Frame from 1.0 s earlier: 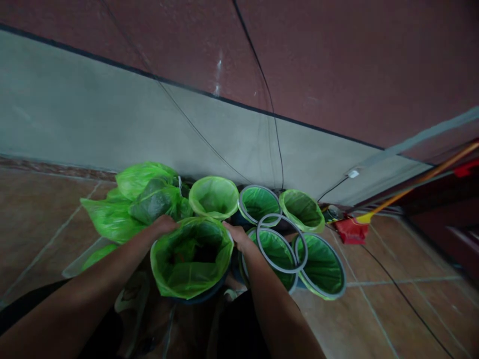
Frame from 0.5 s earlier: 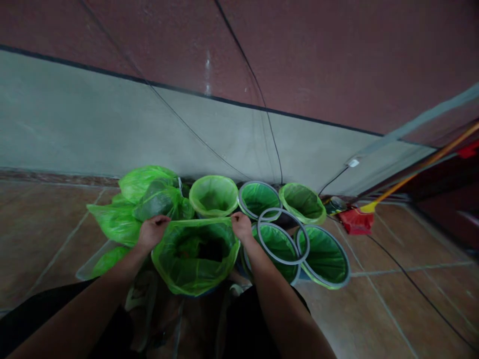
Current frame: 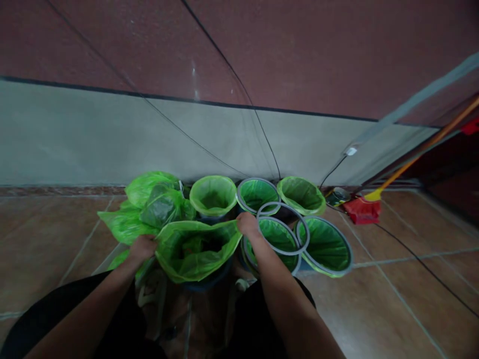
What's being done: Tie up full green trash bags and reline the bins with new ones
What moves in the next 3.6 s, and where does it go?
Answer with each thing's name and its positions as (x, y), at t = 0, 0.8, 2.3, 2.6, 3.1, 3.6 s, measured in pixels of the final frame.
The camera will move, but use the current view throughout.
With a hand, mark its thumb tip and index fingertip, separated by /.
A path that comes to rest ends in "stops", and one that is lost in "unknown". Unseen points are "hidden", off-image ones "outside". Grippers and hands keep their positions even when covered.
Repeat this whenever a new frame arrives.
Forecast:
right hand: (239, 225)/(236, 225) (224, 213)/(220, 207) (224, 235)/(228, 229) (203, 227)/(206, 237) (191, 224)/(195, 235) (203, 211)/(207, 206)

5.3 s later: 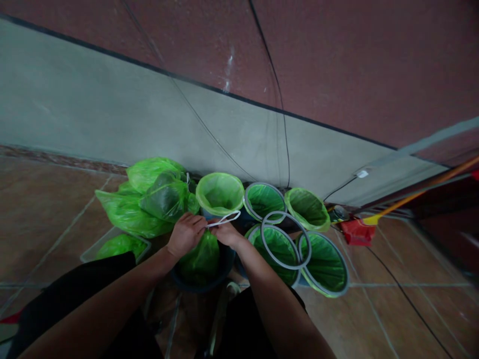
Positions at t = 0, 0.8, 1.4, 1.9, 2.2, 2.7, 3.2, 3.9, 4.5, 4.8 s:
left hand: (205, 228)/(208, 229) (207, 224)/(205, 229) (199, 222)/(197, 228) (197, 216)/(193, 225) (201, 212)/(197, 224) (211, 231)/(209, 231) (209, 224)/(210, 229) (206, 227)/(206, 226) (206, 227)/(208, 227) (208, 227)/(207, 229)

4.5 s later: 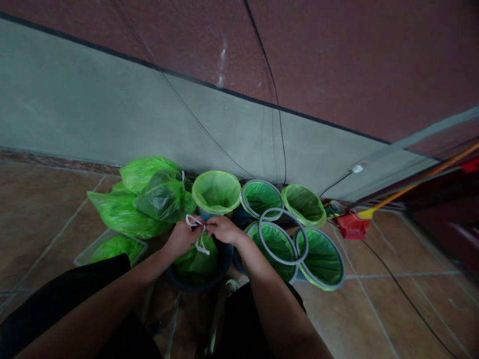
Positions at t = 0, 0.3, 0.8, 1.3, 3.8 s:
full green trash bag with white drawstring: (197, 257) (197, 257) (196, 256) (193, 258) (105, 169)
left hand: (203, 226)/(205, 226) (204, 227)/(204, 229) (198, 226)/(196, 231) (200, 226)/(199, 227) (135, 200)/(125, 191)
right hand: (206, 229)/(205, 235) (206, 230)/(203, 233) (216, 225)/(215, 228) (203, 238)/(200, 239) (142, 181)/(153, 174)

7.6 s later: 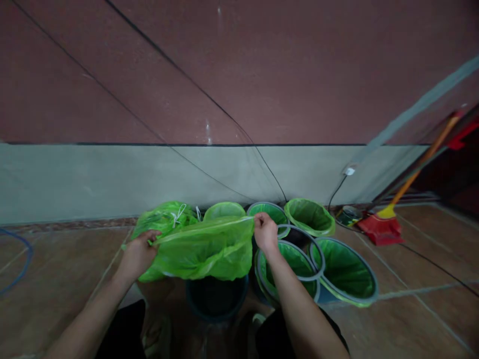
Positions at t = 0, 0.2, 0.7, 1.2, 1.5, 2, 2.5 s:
empty green trash bag: (205, 249) (209, 250) (206, 266) (209, 270) (212, 263) (205, 274) (209, 266)
right hand: (257, 219)/(253, 219) (262, 223)/(258, 222) (211, 241)/(207, 239) (233, 231)/(228, 230) (239, 231)/(233, 230) (226, 235)/(220, 233) (238, 232)/(233, 230)

